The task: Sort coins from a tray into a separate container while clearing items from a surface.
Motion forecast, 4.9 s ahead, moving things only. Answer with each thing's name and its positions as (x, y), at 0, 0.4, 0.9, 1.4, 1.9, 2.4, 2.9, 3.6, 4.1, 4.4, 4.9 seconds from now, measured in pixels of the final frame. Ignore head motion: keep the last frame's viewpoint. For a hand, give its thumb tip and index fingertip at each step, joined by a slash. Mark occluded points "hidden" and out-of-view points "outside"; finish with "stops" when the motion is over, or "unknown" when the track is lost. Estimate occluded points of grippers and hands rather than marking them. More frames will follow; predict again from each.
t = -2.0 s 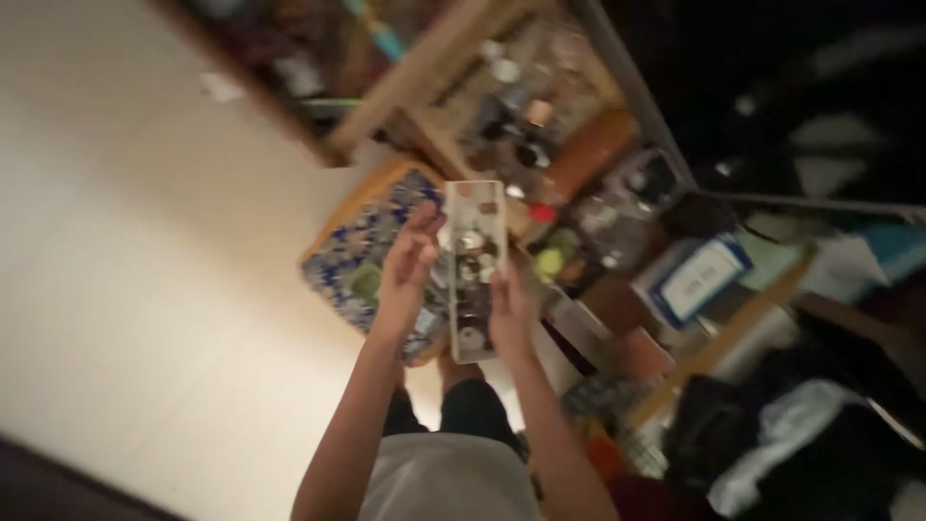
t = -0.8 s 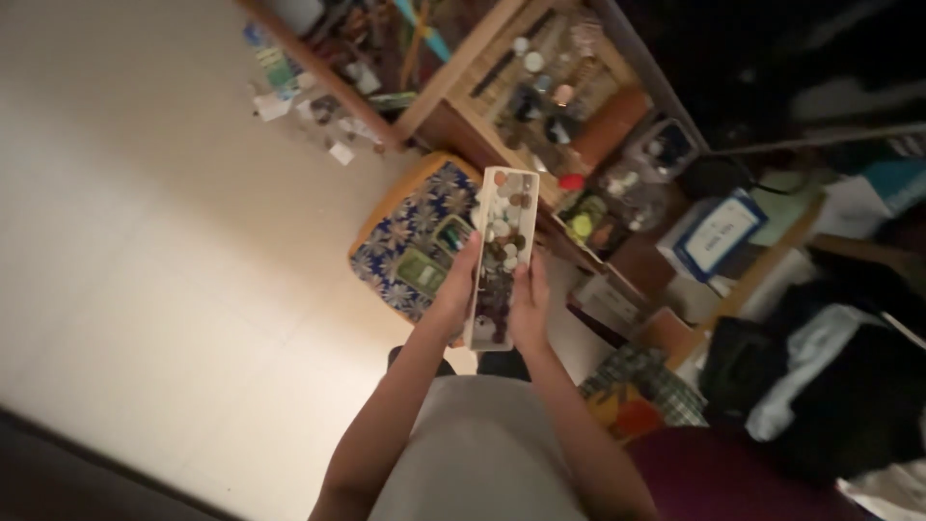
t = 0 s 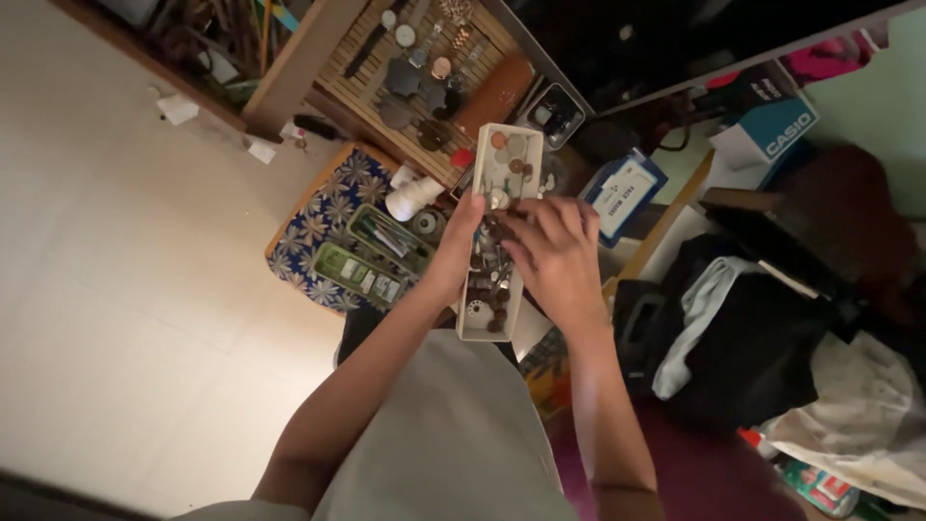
white rectangular coin tray: (499, 234) (512, 223) (516, 221) (511, 222) (513, 219) (507, 219) (503, 218) (491, 206) (489, 201) (494, 208) (493, 215)
left hand: (476, 195)/(499, 184) (484, 190)/(507, 174) (487, 187)/(507, 169) (483, 190)/(498, 169) (485, 188)/(504, 173) (481, 187)/(499, 170) (475, 185)/(484, 166) (466, 176)/(497, 188) (466, 172)/(498, 187) (475, 182)/(483, 174) (473, 192)/(471, 183)
right hand: (508, 244)/(506, 221) (524, 237)/(504, 213) (514, 229)/(510, 220) (507, 206)/(507, 182) (522, 196)/(523, 187) (523, 222)/(502, 204) (516, 219)/(499, 204) (559, 177)/(560, 169) (544, 157)/(543, 146) (512, 155)/(516, 139) (489, 149)/(498, 136)

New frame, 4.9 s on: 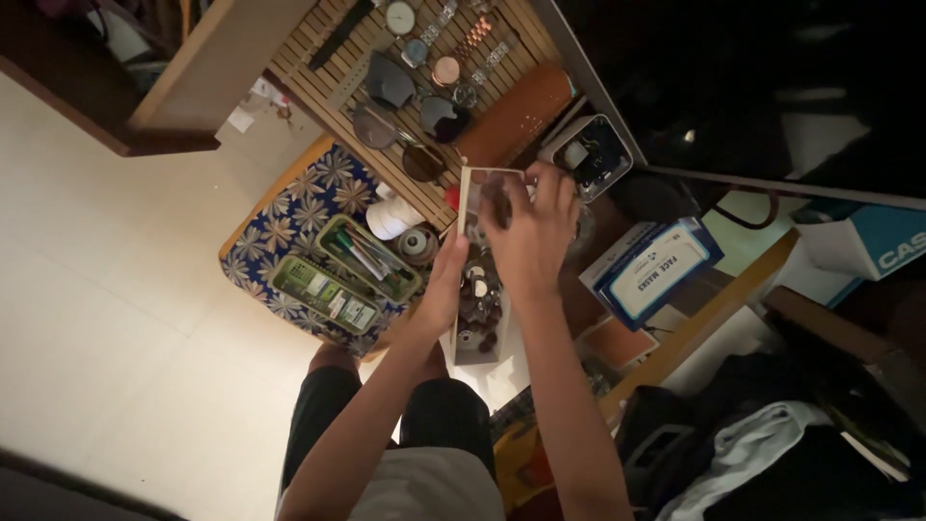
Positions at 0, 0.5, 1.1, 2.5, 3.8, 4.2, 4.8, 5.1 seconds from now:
white rectangular coin tray: (485, 266) (483, 268) (465, 270) (477, 263) (464, 262) (448, 277) (460, 258) (467, 253)
copper coin: hidden hidden (448, 184) (465, 173) (450, 175) (446, 173) (440, 170) (448, 166)
left hand: (462, 238)/(464, 215) (457, 242)/(460, 223) (434, 241)/(454, 219) (451, 235)/(464, 216) (436, 236)/(449, 212) (425, 253)/(430, 236) (431, 237)/(435, 216) (438, 232)/(445, 212)
right hand: (488, 195)/(502, 180) (481, 205)/(494, 185) (498, 249)/(506, 248) (490, 211)/(493, 207) (470, 231)/(465, 201) (453, 238)/(447, 216) (463, 218)/(463, 188) (509, 207)/(510, 191)

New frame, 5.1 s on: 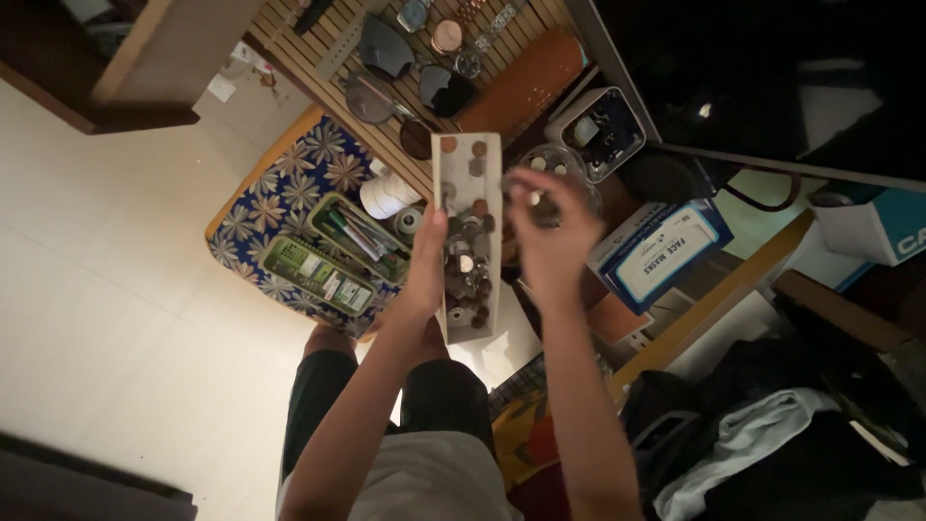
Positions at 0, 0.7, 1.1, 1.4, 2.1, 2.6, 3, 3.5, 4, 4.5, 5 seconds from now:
white rectangular coin tray: (469, 237) (474, 248) (474, 249) (476, 245) (464, 241) (482, 252) (481, 251) (477, 246) (477, 243) stops
copper coin: (449, 145) (461, 158) (464, 161) (466, 156) (451, 151) hidden hidden hidden hidden hidden hidden
left hand: (439, 216)/(444, 194) (447, 222)/(452, 203) (448, 223)/(458, 201) (452, 221)/(467, 199) (439, 215)/(455, 197) (466, 227)/(464, 202) (460, 228)/(462, 203) (451, 219)/(465, 195) (454, 221)/(467, 196) (456, 221)/(457, 198) (447, 211)/(464, 188)
right hand: (515, 190)/(516, 173) (498, 185)/(501, 161) (487, 189)/(492, 183) (491, 201)/(495, 185) (551, 187)/(565, 183) (485, 184)/(495, 169) (492, 174)/(498, 174) (540, 197)/(547, 201) (470, 215)/(472, 198) (468, 220)/(479, 206) (466, 236)/(460, 209)

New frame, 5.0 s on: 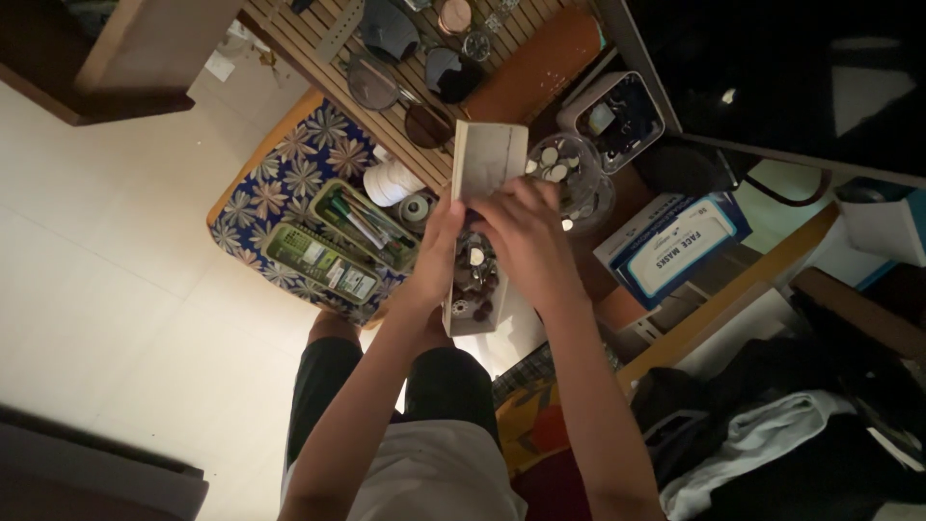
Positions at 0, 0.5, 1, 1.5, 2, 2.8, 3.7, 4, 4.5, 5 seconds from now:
white rectangular coin tray: (483, 229) (481, 220) (479, 220) (481, 214) (486, 206) (484, 235) (501, 287) (501, 278) (496, 255) (468, 246)
left hand: (455, 202)/(473, 176) (452, 195)/(471, 178) (453, 194)/(472, 179) (448, 189)/(448, 176) (450, 179)/(480, 171) (448, 204)/(474, 171) (468, 248)/(500, 214) (465, 244)/(498, 214) (464, 218)/(495, 192) (431, 210)/(486, 213)
right hand: (474, 228)/(468, 200) (468, 227)/(471, 212) (475, 225)/(468, 198) (491, 208)/(501, 203) (581, 179)/(587, 167) (506, 245)/(518, 216) (511, 303)/(524, 274) (514, 293)/(529, 272) (591, 242)/(595, 230) (565, 182)/(574, 166)

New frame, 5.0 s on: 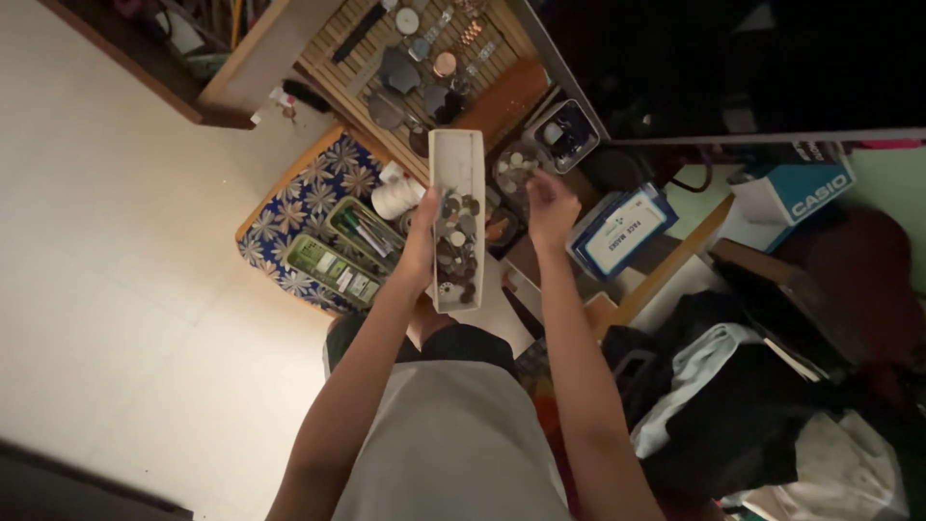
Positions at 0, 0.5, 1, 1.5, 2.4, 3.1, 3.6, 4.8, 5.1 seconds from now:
white rectangular coin tray: (457, 220) (474, 217) (404, 215) (245, 242) (179, 263) (374, 231) (447, 211) (498, 211) (496, 209)
left hand: (429, 187)/(471, 199) (444, 192)/(470, 184) (365, 196)/(393, 183) (189, 236)/(225, 211) (105, 258)/(156, 220) (329, 201)/(389, 199) (416, 179)/(467, 191) (477, 180)/(477, 168) (478, 177)/(478, 167)
right hand: (532, 182)/(538, 169) (466, 209)/(465, 192) (369, 214)/(384, 210) (191, 231)/(196, 229) (163, 265)/(138, 242) (462, 194)/(473, 192) (544, 205)/(551, 197) (508, 234)/(496, 215) (507, 231)/(503, 222)

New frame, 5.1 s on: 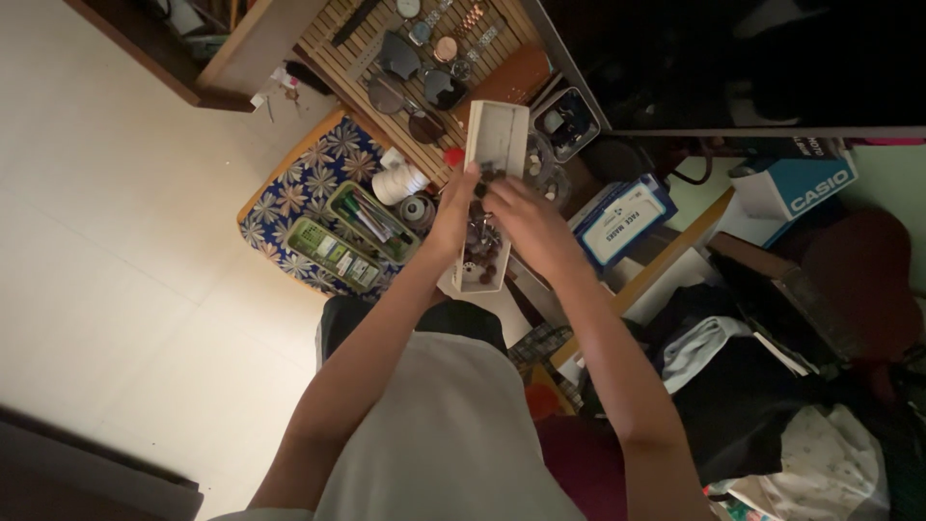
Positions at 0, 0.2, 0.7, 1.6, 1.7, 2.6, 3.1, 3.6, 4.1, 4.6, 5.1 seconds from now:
white rectangular coin tray: (489, 197) (493, 196) (475, 200) (474, 197) (480, 198) (486, 199) (489, 194) (469, 189) (444, 199) (393, 212) (393, 210)
left hand: (470, 164)/(473, 154) (472, 165)/(465, 158) (452, 166)/(469, 164) (448, 165)/(491, 179) (453, 169)/(473, 169) (463, 174)/(473, 163) (462, 168)/(473, 155) (442, 159)/(484, 169) (420, 171)/(431, 168) (370, 184)/(407, 184) (372, 185)/(407, 188)
right hand: (497, 219)/(493, 210) (494, 214)/(496, 204) (531, 182)/(534, 173) (513, 178)/(520, 166) (479, 201)/(495, 177) (474, 200)/(485, 172) (490, 178)/(497, 168) (535, 163)/(544, 162) (447, 206)/(444, 190) (469, 203)/(470, 199) (445, 205)/(483, 187)

